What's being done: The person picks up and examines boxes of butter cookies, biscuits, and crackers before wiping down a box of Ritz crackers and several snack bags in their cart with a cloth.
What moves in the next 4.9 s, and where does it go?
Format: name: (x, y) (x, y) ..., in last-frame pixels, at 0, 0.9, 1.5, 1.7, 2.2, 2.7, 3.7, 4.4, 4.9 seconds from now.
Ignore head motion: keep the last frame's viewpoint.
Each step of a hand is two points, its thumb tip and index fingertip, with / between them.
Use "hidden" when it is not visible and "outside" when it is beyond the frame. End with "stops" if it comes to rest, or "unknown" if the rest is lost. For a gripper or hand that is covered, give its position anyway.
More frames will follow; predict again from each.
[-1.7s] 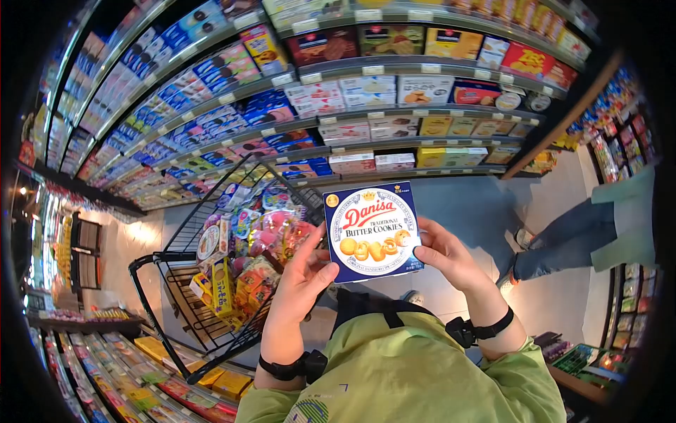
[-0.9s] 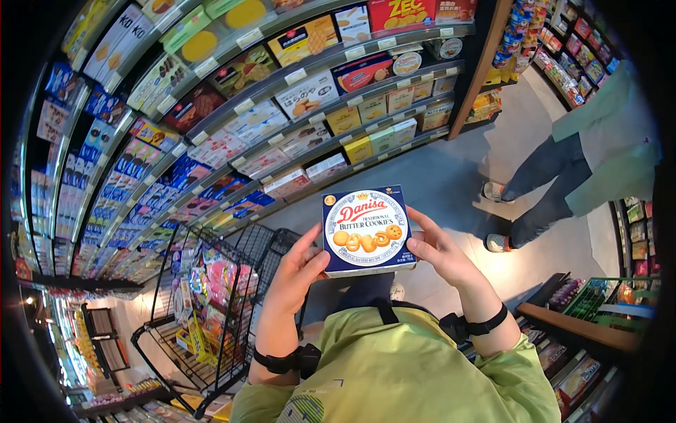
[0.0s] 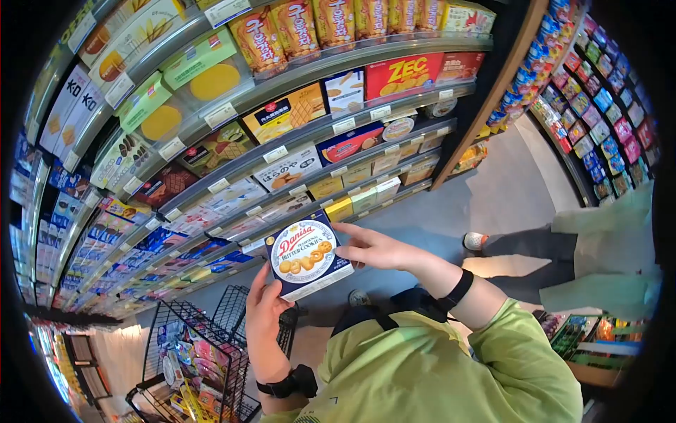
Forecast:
small blue Danisa butter cookie box: (306, 255) (437, 171) (464, 160) (468, 159) (474, 167) (479, 162) (485, 149) (479, 163) (450, 229)
left hand: (275, 280)/(270, 263) (432, 200)/(402, 189) (457, 180)/(432, 177) (460, 184)/(436, 174) (447, 181)/(457, 186) (476, 176)/(458, 166) (484, 185)/(460, 165) (481, 198)/(455, 182) (442, 249)/(429, 241)
right hand: (336, 251)/(334, 225) (463, 159)/(443, 150) (484, 148)/(468, 142) (489, 148)/(472, 139) (491, 158)/(480, 135) (491, 152)/(475, 134) (498, 130)/(476, 124) (488, 144)/(467, 136) (459, 205)/(450, 206)

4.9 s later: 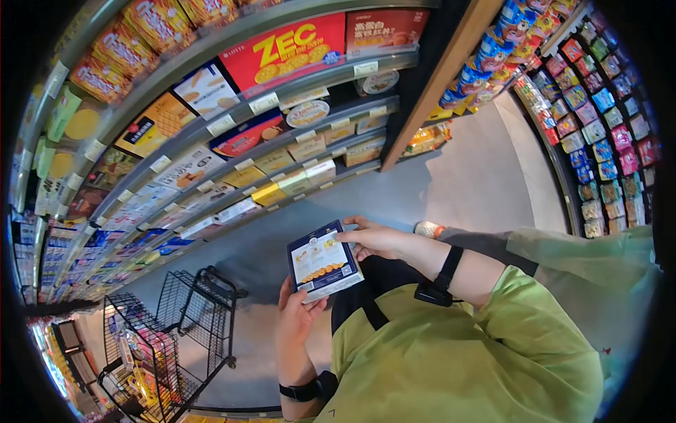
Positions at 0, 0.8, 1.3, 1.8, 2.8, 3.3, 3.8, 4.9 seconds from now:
small blue Danisa butter cookie box: (324, 261) (321, 270) (347, 223) (357, 213) (345, 212) (338, 205) (337, 205) (350, 178)
left hand: (302, 290)/(297, 272) (301, 296)/(295, 281) (331, 239)/(323, 234) (344, 223)/(335, 225) (336, 227)/(326, 227) (331, 221)/(321, 216) (329, 221)/(318, 212) (348, 201)/(327, 186)
right hand: (337, 234)/(343, 224) (333, 249)/(337, 240) (360, 205)/(360, 209) (369, 195)/(368, 201) (343, 126)/(343, 127) (343, 128)/(343, 128) (341, 128)/(342, 127) (357, 149)/(347, 158)

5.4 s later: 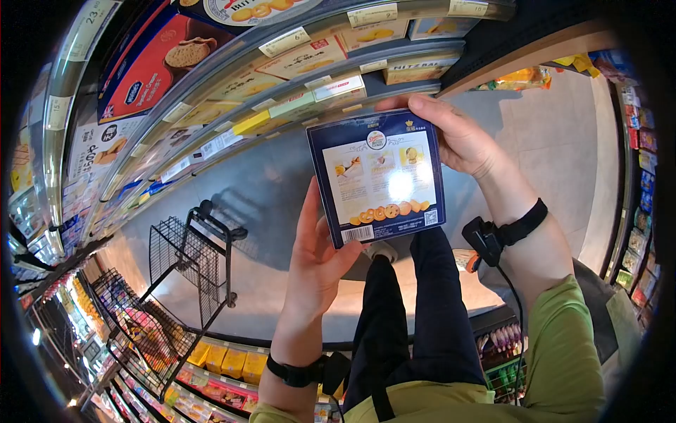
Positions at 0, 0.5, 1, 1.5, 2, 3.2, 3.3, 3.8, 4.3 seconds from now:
small blue Danisa butter cookie box: (377, 178) (378, 189) (380, 196) (361, 208) (338, 214) (263, 226) (278, 240) (321, 308) (224, 268)
larger blue Danisa butter cookie box: (259, 11) (259, 11) (259, 11) (259, 11) (259, 11) (274, 41) (273, 185) (314, 207) (314, 260)
left hand: (358, 244)/(316, 183) (365, 249)/(324, 193) (366, 253)/(327, 199) (345, 259)/(315, 211) (322, 264)/(295, 218) (253, 287)/(234, 245) (264, 284)/(241, 247) (262, 292)/(265, 262) (264, 318)/(253, 300)
right hand: (413, 93)/(377, 108) (403, 119)/(377, 133) (407, 125)/(381, 140) (380, 138)/(362, 151) (352, 145)/(337, 158) (363, 48)/(284, 22) (343, 182)/(254, 94) (312, 119)/(321, 97) (283, 227)/(322, 177)

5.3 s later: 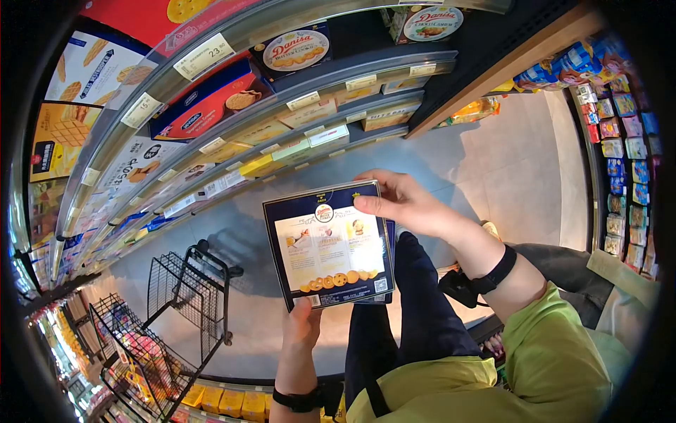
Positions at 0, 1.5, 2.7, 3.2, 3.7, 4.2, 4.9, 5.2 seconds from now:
small blue Danisa butter cookie box: (387, 264) (388, 293) (398, 265) (428, 334) (357, 272) (386, 250) (397, 115) (397, 106)
larger blue Danisa butter cookie box: (328, 245) (365, 230) (386, 222) (402, 269) (398, 197) (404, 177) (380, 49) (377, 36)
left hand: (304, 298)/(304, 266) (326, 289)/(331, 261) (356, 250)/(359, 241) (329, 271)/(368, 261) (317, 240)/(332, 238) (361, 214)/(357, 204) (380, 99)/(335, 58) (378, 86)/(331, 58)
right hand: (356, 203)/(350, 185) (388, 177)/(378, 162) (407, 185)/(400, 182) (412, 232)/(378, 177) (404, 167)/(409, 161) (422, 146)/(409, 128) (419, 55)/(403, 31) (410, 36)/(402, 18)

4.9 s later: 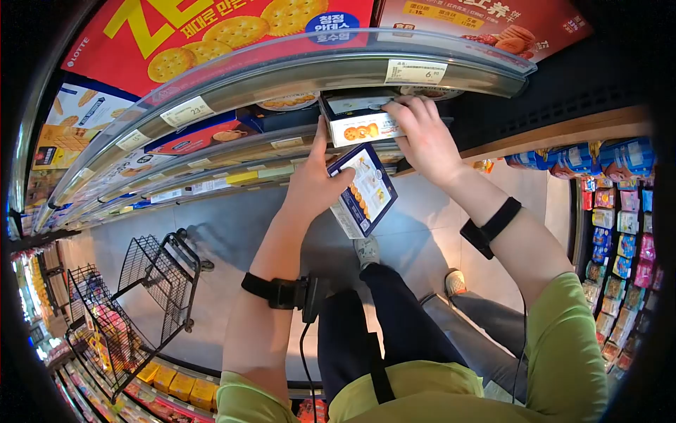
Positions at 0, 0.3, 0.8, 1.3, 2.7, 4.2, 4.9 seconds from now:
small blue Danisa butter cookie box: (361, 190) (365, 179) (365, 176) (320, 254) (275, 320) (278, 323) (306, 297)
larger blue Danisa butter cookie box: (363, 118) (365, 102) stops
small blue Danisa butter cookie box: (287, 102) (287, 102) (287, 102) (277, 106) (267, 209) (300, 254) (263, 239)
left hand: (349, 172)/(317, 119) (351, 158)/(316, 114) (350, 157)/(318, 116) (303, 246)/(289, 214) (260, 322)/(255, 299) (246, 298)/(249, 276) (244, 259)/(269, 258)
right hand: (400, 132)/(388, 107) (398, 109)/(394, 88) (389, 100)/(394, 86) (300, 135)/(271, 110) (268, 241)/(228, 212) (272, 259)/(270, 225) (269, 240)/(245, 199)

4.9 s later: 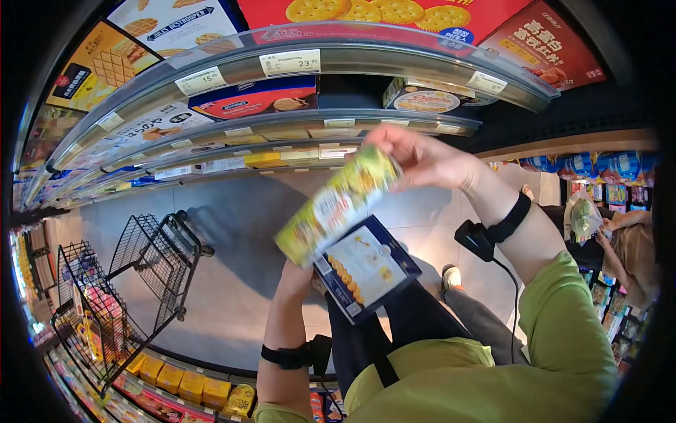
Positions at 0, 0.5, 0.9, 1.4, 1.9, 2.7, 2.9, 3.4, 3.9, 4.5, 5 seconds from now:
small blue Danisa butter cookie box: (364, 269) (356, 289) (360, 290) (359, 293) (366, 293) (349, 204) (362, 182) (364, 172) (357, 181) (333, 230) (361, 176)
small blue Danisa butter cookie box: (338, 205) (362, 217) (368, 217) (373, 217) (378, 217) (351, 111) (347, 93) (342, 90) (340, 83) (353, 82) (353, 82)
left hand: (305, 228)/(322, 231) (321, 253)/(323, 243) (329, 259)/(326, 240) (334, 262)/(327, 242) (340, 267)/(332, 244) (343, 189)/(313, 138) (354, 163)/(322, 118) (357, 154)/(328, 111) (346, 168)/(320, 130) (316, 225)/(347, 215) (331, 199)/(319, 185)
right hand: (391, 194)/(362, 154) (396, 189)/(369, 163) (397, 184)/(370, 160) (402, 184)/(373, 161) (407, 188)/(376, 160) (375, 124)/(362, 91) (372, 105)/(356, 76) (352, 84)/(344, 70) (345, 66)/(346, 54) (368, 221)/(346, 179) (383, 177)/(376, 145)

